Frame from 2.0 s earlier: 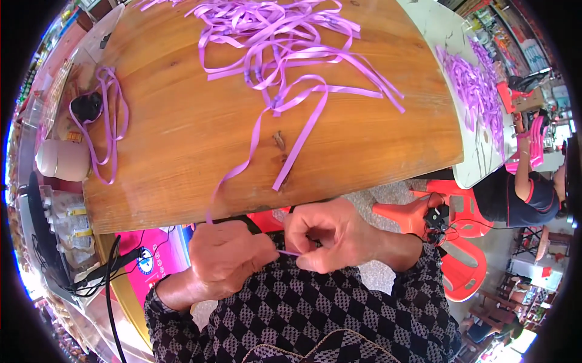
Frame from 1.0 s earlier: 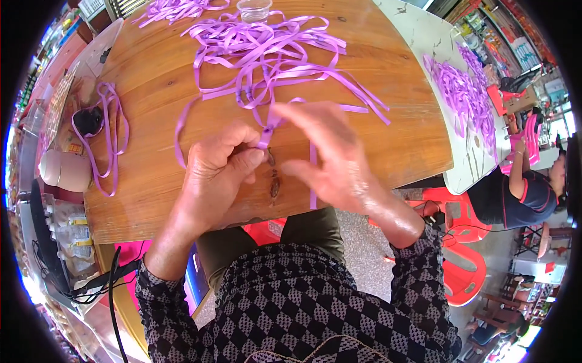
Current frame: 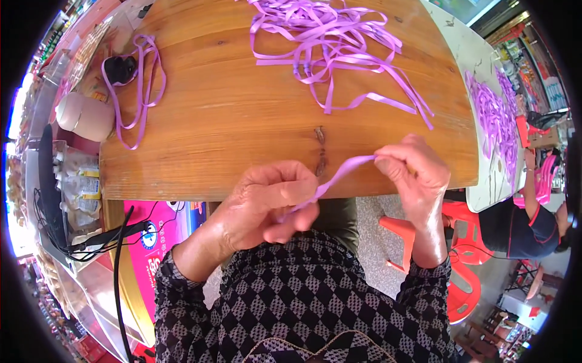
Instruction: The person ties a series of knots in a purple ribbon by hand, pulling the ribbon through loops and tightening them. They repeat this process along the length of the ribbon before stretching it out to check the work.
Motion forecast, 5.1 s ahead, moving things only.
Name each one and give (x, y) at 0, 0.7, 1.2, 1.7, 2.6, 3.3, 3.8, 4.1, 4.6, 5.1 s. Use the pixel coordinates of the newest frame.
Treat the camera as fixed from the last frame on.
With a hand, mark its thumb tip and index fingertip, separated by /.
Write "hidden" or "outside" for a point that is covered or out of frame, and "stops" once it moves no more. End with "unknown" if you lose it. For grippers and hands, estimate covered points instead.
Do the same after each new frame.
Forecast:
purple ribbon with clasp: (344, 169) (323, 203) (311, 201) (288, 206) (301, 196) (303, 195) (300, 195) (302, 197) (314, 215) (317, 221)
left hand: (303, 183)/(313, 201) (315, 214)/(320, 211) (313, 215)/(314, 205) (299, 205)/(297, 196) (300, 196)/(305, 200) (301, 195)/(305, 193) (298, 197)/(301, 192) (301, 202)/(303, 196) (298, 224)/(310, 184) (297, 245)/(296, 209)
right hand: (378, 163)/(385, 155) (335, 206)/(337, 197) (327, 194)/(322, 185) (308, 211)/(301, 207) (332, 207)/(336, 191) (319, 211)/(327, 200) (317, 214)/(316, 206) (321, 213)/(321, 207) (335, 218)/(339, 218) (342, 225)/(349, 224)

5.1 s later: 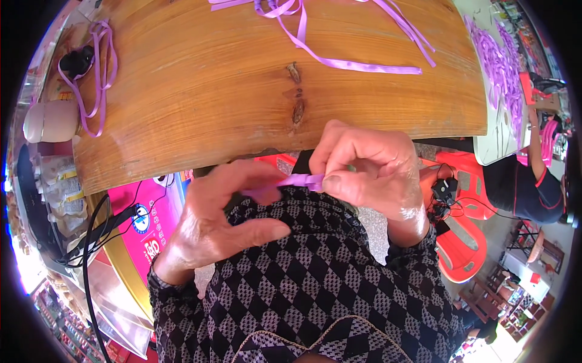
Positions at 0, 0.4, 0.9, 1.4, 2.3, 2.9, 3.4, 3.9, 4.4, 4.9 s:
purple ribbon with clasp: (298, 181) (302, 177) (310, 172) (306, 164) (309, 170) (312, 165) (312, 171) stops
left hand: (278, 213)/(272, 168) (301, 199)/(299, 170) (300, 189)/(299, 178) (296, 175)/(298, 167) (299, 171)/(301, 161) (294, 168)/(303, 157) (302, 173)/(305, 169) (301, 166)/(305, 160) (305, 176)/(308, 166) (304, 179)/(306, 171)
right hand: (330, 184)/(338, 183) (329, 175)/(334, 175) (327, 167)/(333, 165) (326, 168)/(327, 159) (320, 176)/(322, 166) (331, 164)/(334, 165) (332, 169)/(334, 166) (323, 173)/(326, 162) (326, 191)/(326, 172) (327, 188)/(328, 169)

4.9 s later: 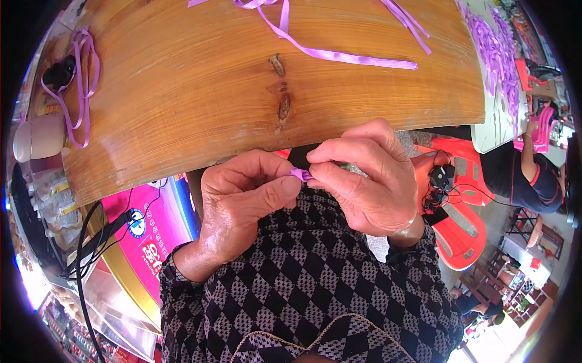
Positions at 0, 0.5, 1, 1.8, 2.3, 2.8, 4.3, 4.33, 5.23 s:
purple ribbon with clasp: (301, 174) (306, 172) (312, 174) (311, 189) (311, 185) (311, 178) (305, 180) stops
left hand: (293, 179)/(295, 169) (302, 179)/(303, 170) (299, 175)/(303, 174) (296, 196)/(294, 195) (301, 190)/(300, 187) (296, 179)/(296, 174) stops
right hand: (319, 186)/(319, 167) (320, 186)/(321, 165) (308, 194)/(313, 153) (309, 197)/(316, 181) (309, 190)/(311, 178) (308, 204)/(305, 168) (315, 182)/(313, 172) (316, 180)/(313, 172) (321, 170)/(319, 163)

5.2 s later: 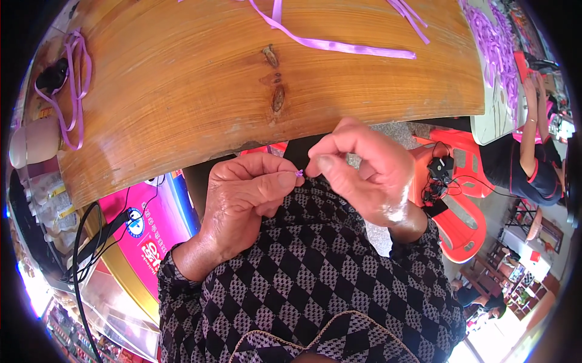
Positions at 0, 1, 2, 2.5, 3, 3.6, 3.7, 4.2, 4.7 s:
purple ribbon with clasp: (299, 173) hidden (301, 187) (296, 218) (326, 192) (311, 119) (287, 129) (391, 88) (274, 94)
left hand: (290, 175)/(294, 172) (297, 180)/(300, 174) (291, 194)/(290, 194) (291, 219)/(289, 214) (280, 213)/(277, 208) (225, 181)/(217, 153) (232, 177)/(213, 139) (256, 171)/(247, 148) (138, 156)/(136, 150)
right hand: (320, 164)/(317, 156) (326, 167)/(321, 167) (324, 184)/(319, 173) (306, 221)/(318, 214) (378, 181)/(392, 169) (445, 79)/(447, 70) (435, 80)/(442, 62) (275, 163)/(270, 149) (437, 79)/(432, 74)

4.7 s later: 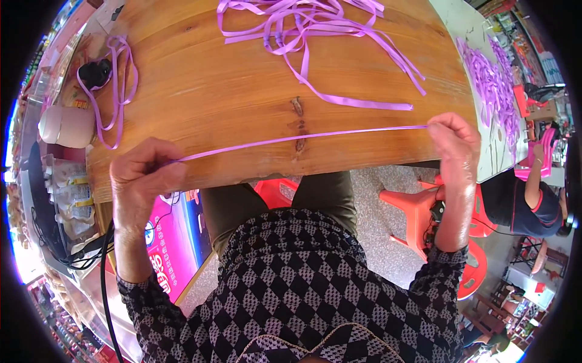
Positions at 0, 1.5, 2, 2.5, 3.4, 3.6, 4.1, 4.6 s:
purple ribbon with clasp: (300, 137) (310, 127) (320, 127) (343, 134) (324, 138) (329, 137) (331, 136) (301, 129)
left hand: (181, 167)/(179, 162) (96, 159)/(100, 165) (101, 161)/(104, 163) (103, 156)/(106, 157) (108, 156)/(111, 139) (105, 156)/(108, 140) (98, 159)/(104, 142) (215, 169)/(214, 163)
right hand: (430, 127)/(427, 123) (483, 133)/(480, 136) (485, 134)/(473, 125) (488, 139)/(483, 143) (475, 141)/(475, 135) (479, 144)/(479, 137) (482, 144)/(478, 133) (411, 147)/(407, 121)

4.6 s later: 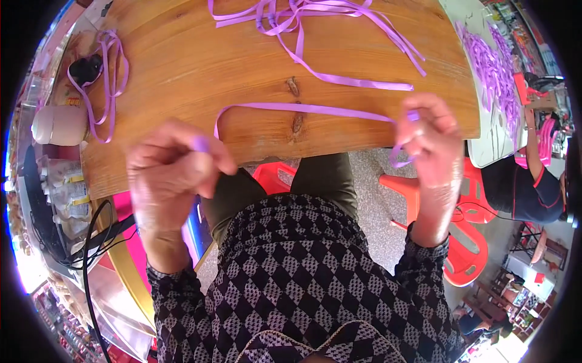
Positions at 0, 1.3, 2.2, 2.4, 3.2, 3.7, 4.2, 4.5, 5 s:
purple ribbon with clasp: (296, 107) (267, 108) (265, 109) (263, 109) (242, 120) (240, 128) (243, 133) (244, 130) (192, 63)
left hand: (206, 152)/(205, 146) (278, 183)/(271, 174) (284, 176)/(283, 166) (287, 177)/(285, 164) (291, 180)/(284, 169) (304, 195)/(286, 181) (303, 191)/(290, 181) (288, 184)/(277, 162) (84, 52)/(96, 70)
right hand: (412, 126)/(406, 99) (307, 179)/(310, 175) (304, 173)/(303, 165) (304, 167)/(302, 161) (302, 177)/(304, 168) (299, 185)/(305, 178) (298, 185)/(304, 184) (296, 172)/(291, 165) (336, 113)/(330, 69)

